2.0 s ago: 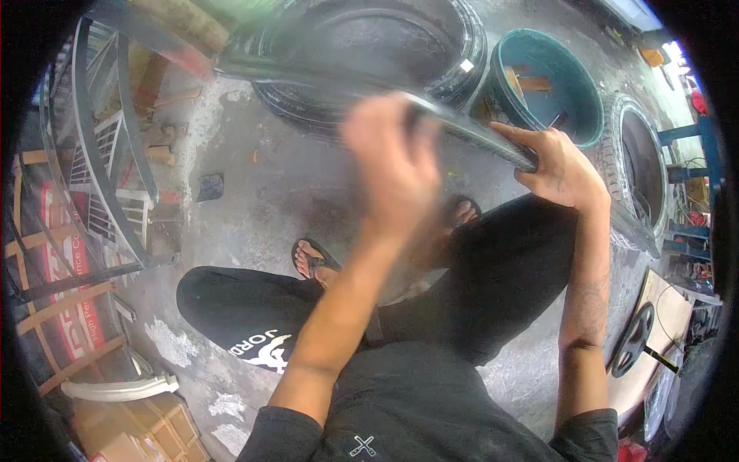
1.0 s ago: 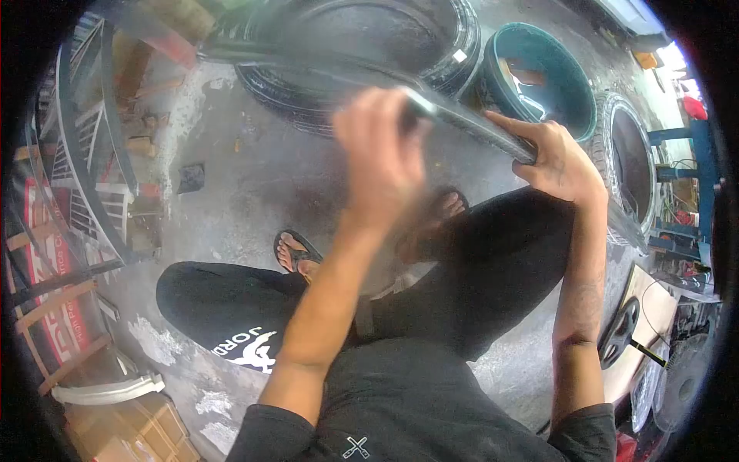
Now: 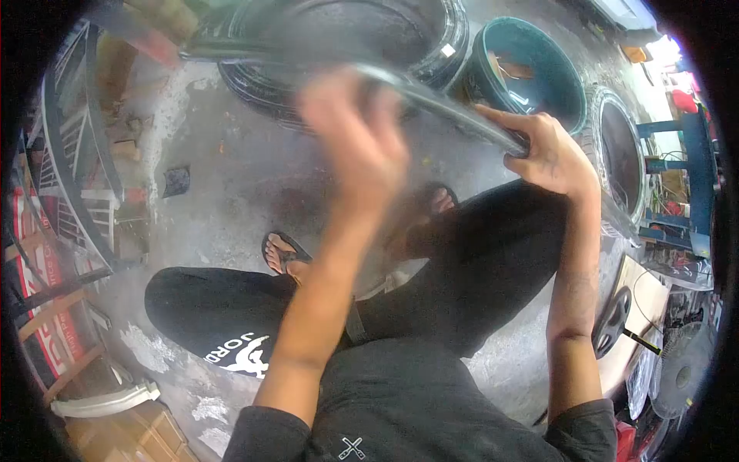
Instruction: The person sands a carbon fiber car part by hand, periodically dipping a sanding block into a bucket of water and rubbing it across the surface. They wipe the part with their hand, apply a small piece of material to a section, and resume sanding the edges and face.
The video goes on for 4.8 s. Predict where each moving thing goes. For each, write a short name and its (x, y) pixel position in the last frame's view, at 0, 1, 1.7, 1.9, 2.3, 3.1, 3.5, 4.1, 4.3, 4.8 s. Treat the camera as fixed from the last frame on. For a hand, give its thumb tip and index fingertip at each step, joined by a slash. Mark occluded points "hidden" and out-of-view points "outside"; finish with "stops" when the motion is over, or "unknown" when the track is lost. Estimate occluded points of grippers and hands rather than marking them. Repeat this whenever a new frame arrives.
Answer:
long carbon fiber car lip: (447, 109) (447, 108) (423, 95) (423, 95) (423, 95) (437, 100) (426, 94) (429, 97) (444, 99) (423, 95)
small dark sanding block: (372, 90) (384, 82) (341, 160) (317, 150) (281, 133) (397, 80) (333, 52) (360, 54) (437, 108) (335, 64)
left hand: (397, 92)/(363, 71) (388, 82)/(365, 60) (352, 166)/(328, 144) (324, 157)/(309, 139) (289, 140)/(277, 125) (412, 86)/(384, 58) (384, 75)/(359, 46) (381, 63)/(361, 41) (440, 119)/(429, 86) (379, 74)/(355, 48)
right hand: (514, 160)/(481, 106) (516, 159)/(481, 106) (524, 160)/(499, 91) (515, 77)/(514, 84) (508, 91)/(505, 99) (443, 153)/(401, 65) (457, 137)/(400, 64) (451, 133)/(398, 59) (456, 135)/(401, 69) (454, 134)/(395, 62)

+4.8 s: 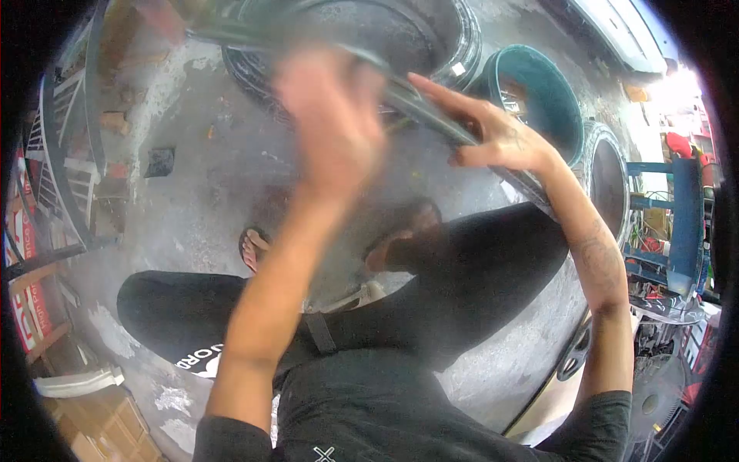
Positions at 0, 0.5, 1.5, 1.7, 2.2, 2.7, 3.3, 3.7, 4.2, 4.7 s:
long carbon fiber car lip: (439, 119) (437, 119) (445, 124) (455, 128) (447, 127) stops
small dark sanding block: (357, 72) (322, 74) (397, 95) (437, 131) (390, 85) (338, 71) (375, 103) (374, 109) (407, 127) (413, 129)
left hand: (401, 91)/(382, 59) (366, 88)/(343, 60) (408, 106)/(399, 77) (442, 141)/(432, 111) (407, 91)/(392, 64) (365, 75)/(337, 49) (391, 110)/(373, 82) (388, 117)/(369, 90) (402, 131)/(389, 104) (416, 135)/(405, 115)

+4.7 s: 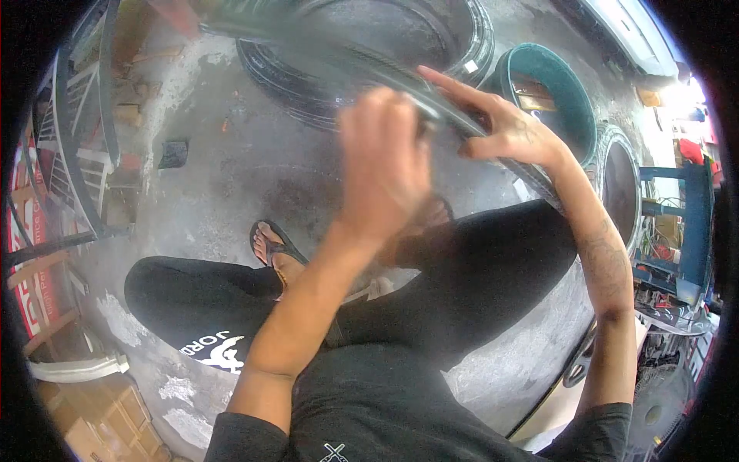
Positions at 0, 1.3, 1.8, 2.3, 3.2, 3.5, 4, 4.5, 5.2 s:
long carbon fiber car lip: (453, 118) (443, 110) (446, 112) (456, 118) (509, 109) (499, 109) (467, 126) (457, 135) (458, 139)
small dark sanding block: (423, 119) (355, 61) (375, 52) (410, 73) outside outside (346, 56) (350, 69) (361, 80)
left hand: (426, 125)/(414, 105) (377, 63)/(357, 55) (391, 59)/(370, 44) (417, 72)/(396, 52) outside (391, 3)/outside (361, 58)/(344, 43) (363, 70)/(351, 58) (373, 80)/(361, 67)
right hand: (472, 153)/(426, 67) (469, 151)/(424, 68) (468, 155)/(424, 73) (469, 149)/(425, 70) (551, 123)/(543, 143) (514, 112)/(492, 87) (476, 129)/(484, 117) (490, 196)/(478, 133) (489, 196)/(479, 133)

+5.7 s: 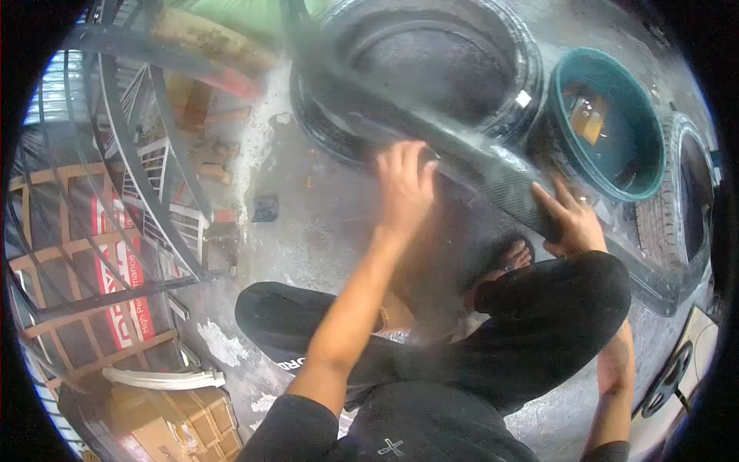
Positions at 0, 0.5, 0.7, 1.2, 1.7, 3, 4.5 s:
long carbon fiber car lip: (506, 182) (504, 183) (516, 187) (524, 205) (548, 208) (515, 207) (493, 171)
small dark sanding block: (424, 157) (349, 117) (328, 113) (367, 141) (330, 114) (368, 159) (432, 159)
left hand: (432, 159)/(421, 145) (356, 117)/(347, 106) (338, 109)/(325, 98) (376, 145)/(362, 133) (341, 114)/(328, 99) (376, 160)/(361, 148) (439, 163)/(432, 153)
right hand: (553, 244)/(535, 183) (555, 240)/(534, 182) (569, 253)/(549, 189) (557, 248)/(548, 202) (572, 257)/(560, 202) (565, 261)/(541, 203) (544, 222)/(511, 167)

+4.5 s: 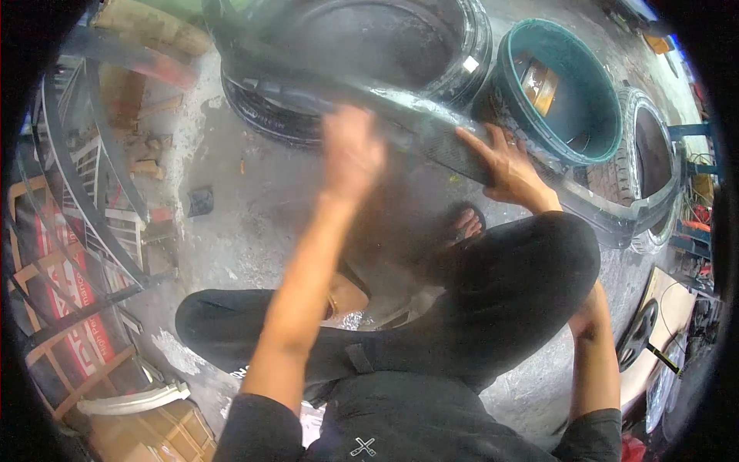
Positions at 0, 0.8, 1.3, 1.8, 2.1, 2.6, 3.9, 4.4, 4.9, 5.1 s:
small dark sanding block: (372, 125) (341, 114) (389, 131) (399, 141) (280, 91) (265, 85) (230, 70) (237, 66) (317, 97) (350, 108)
left hand: (379, 129)/(371, 118) (360, 125)/(352, 108) (391, 141)/(384, 126) (403, 148)/(396, 133) (288, 91)/(279, 85) (267, 90)/(263, 78) (236, 67)/(230, 65) (248, 67)/(233, 51) (300, 109)/(325, 81) (331, 117)/(357, 93)

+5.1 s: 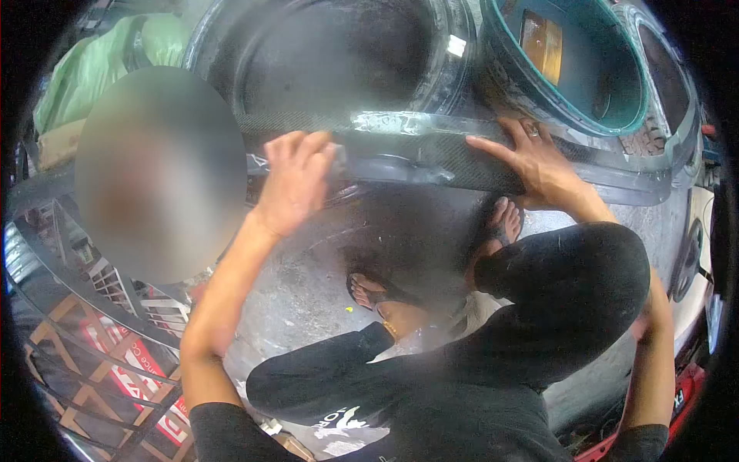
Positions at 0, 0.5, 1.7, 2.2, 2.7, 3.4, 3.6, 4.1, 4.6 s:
long carbon fiber car lip: (445, 151) (447, 151) (448, 148) (445, 148) (445, 154) (413, 156) (457, 155) (445, 153) (433, 148)
small dark sanding block: (335, 162) (408, 160) (420, 157) (288, 153) (236, 111) (572, 30) outside (340, 131) (181, 147)
left hand: (319, 178)/(335, 144) (377, 176)/(405, 154) (391, 176)/(414, 160) (285, 172)/(299, 151) (250, 107)/(225, 103) (588, 46)/(570, 30) outside (356, 134)/(326, 123) (186, 138)/(172, 147)
right hand: (525, 197)/(467, 138) (520, 195)/(468, 139) (517, 190)/(466, 137) (516, 189)/(465, 138) (519, 189)/(472, 141) (524, 196)/(490, 139) (524, 193)/(478, 137) (522, 192)/(472, 139) (523, 190)/(472, 136)

